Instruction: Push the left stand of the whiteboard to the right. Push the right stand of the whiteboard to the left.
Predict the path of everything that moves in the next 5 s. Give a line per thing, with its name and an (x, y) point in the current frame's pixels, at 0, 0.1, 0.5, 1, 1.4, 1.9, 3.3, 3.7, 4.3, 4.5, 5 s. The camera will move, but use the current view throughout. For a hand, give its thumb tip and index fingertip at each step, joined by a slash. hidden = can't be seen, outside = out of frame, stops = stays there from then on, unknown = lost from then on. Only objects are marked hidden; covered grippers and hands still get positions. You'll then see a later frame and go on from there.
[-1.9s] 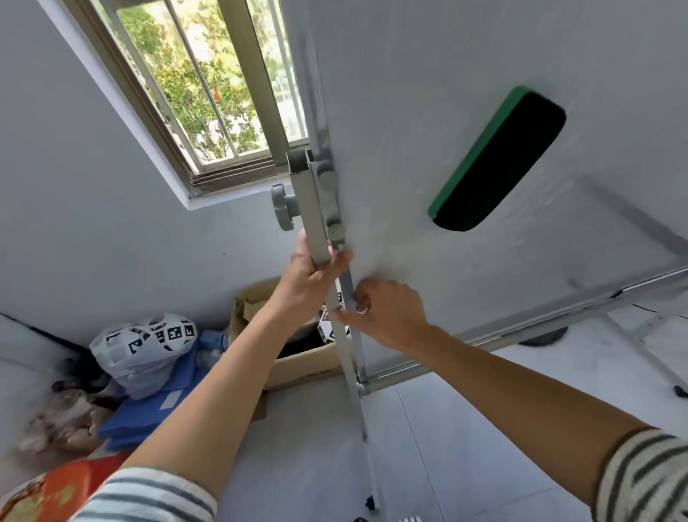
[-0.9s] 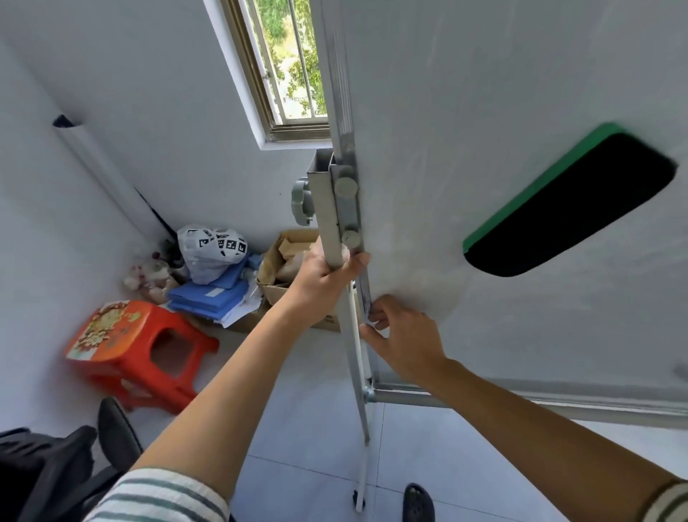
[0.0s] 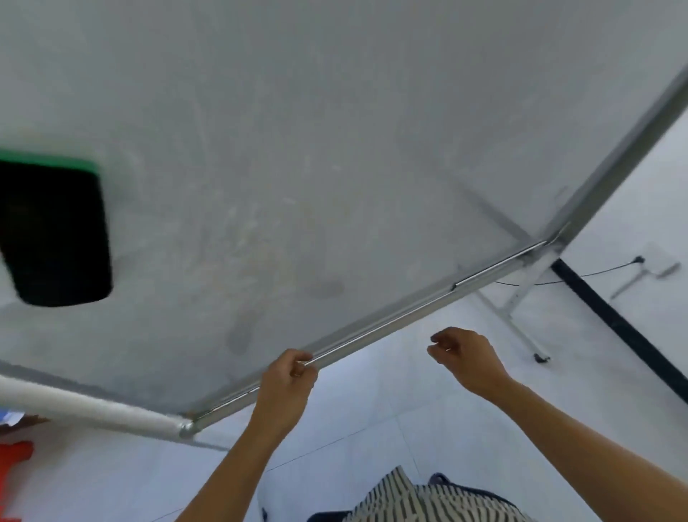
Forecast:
whiteboard on wheeled stand: (312, 161) (312, 161) (312, 161) (312, 161) (312, 161) (676, 7) outside hidden hidden hidden hidden
left hand: (315, 366)/(317, 361) (389, 344)/(388, 338) (543, 285)/(542, 280) outside/(685, 148) outside outside outside unknown
right hand: (431, 349)/(431, 344) (489, 348)/(489, 344) (648, 328)/(647, 328) outside (681, 131)/(663, 103) (668, 146)/(653, 137) outside outside outside unknown

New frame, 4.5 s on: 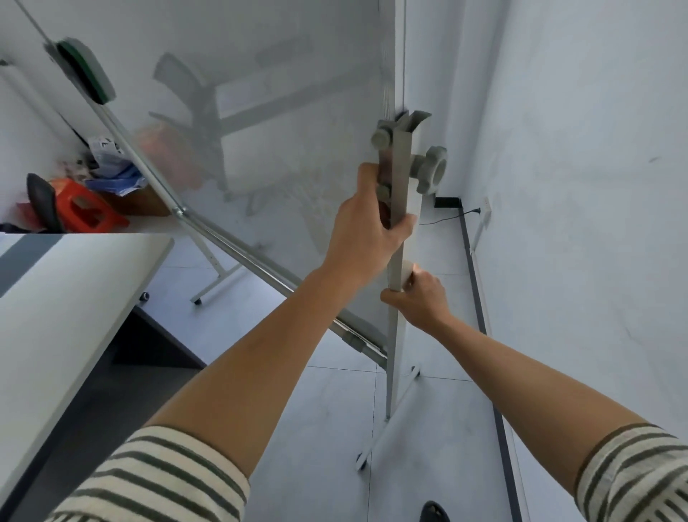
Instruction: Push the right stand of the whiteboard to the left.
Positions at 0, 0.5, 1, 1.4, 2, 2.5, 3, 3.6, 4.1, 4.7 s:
whiteboard on wheeled stand: (242, 118) (206, 183) (138, 331) outside hidden hidden hidden hidden hidden hidden
left hand: (416, 211)/(386, 182) (431, 486)/(383, 418) unknown
right hand: (382, 294)/(397, 283) (379, 465)/(402, 453) outside outside unknown

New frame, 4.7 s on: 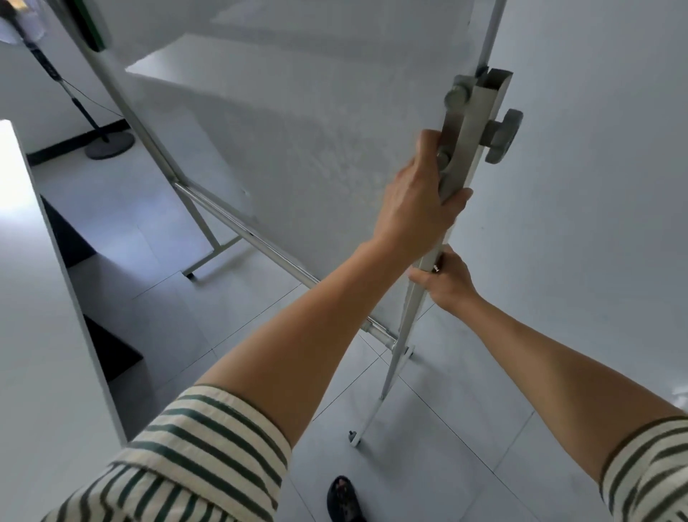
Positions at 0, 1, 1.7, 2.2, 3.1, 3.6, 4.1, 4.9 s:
whiteboard on wheeled stand: (274, 92) (363, 146) (524, 230) outside outside hidden hidden hidden
left hand: (468, 189)/(441, 147) outside unknown
right hand: (408, 271)/(422, 262) outside outside unknown

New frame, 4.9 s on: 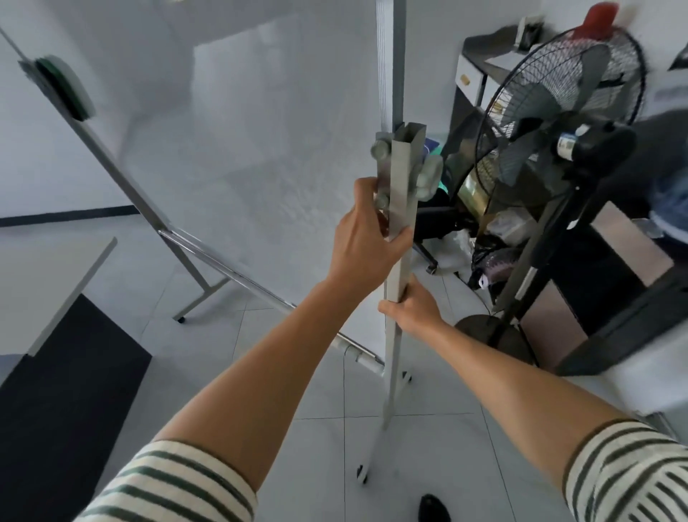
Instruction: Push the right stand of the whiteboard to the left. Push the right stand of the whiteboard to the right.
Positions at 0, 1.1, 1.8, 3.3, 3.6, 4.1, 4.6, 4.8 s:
whiteboard on wheeled stand: (226, 129) (302, 203) (574, 336) (474, 446) (474, 446) (474, 446) (474, 446) (393, 351)
left hand: (411, 224)/(383, 189) outside unknown
right hand: (379, 306)/(389, 287) outside outside outside outside outside/(129, 511) (135, 315)/(164, 307) (143, 288)/(142, 301)

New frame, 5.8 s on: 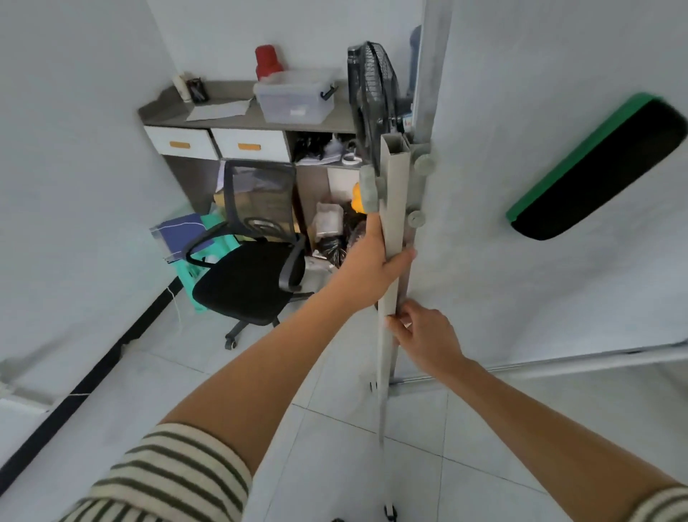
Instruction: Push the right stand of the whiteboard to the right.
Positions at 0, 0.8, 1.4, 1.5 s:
whiteboard on wheeled stand: (559, 237) (546, 167) (575, 157) (585, 153)
left hand: (412, 251)/(395, 223) (366, 159)/(362, 144) (363, 131)/(361, 121) (362, 129)/(360, 120)
right hand: (385, 316)/(396, 319) (349, 210)/(365, 214) (348, 180)/(364, 183) (348, 178)/(364, 180)

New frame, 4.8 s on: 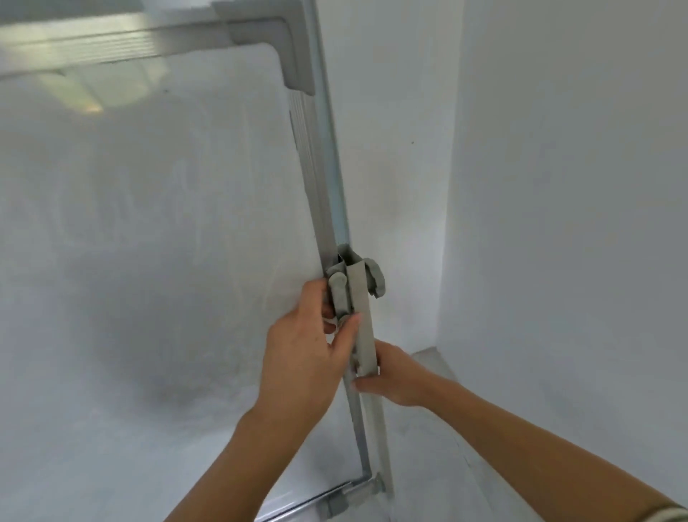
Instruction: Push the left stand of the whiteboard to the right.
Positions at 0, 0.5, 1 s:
whiteboard on wheeled stand: (151, 280) (134, 363) outside
left hand: (359, 308)/(341, 284) (402, 292)/(382, 277) (475, 473)/(439, 441)
right hand: (352, 385)/(346, 361) (395, 382)/(383, 360) outside/(428, 517)

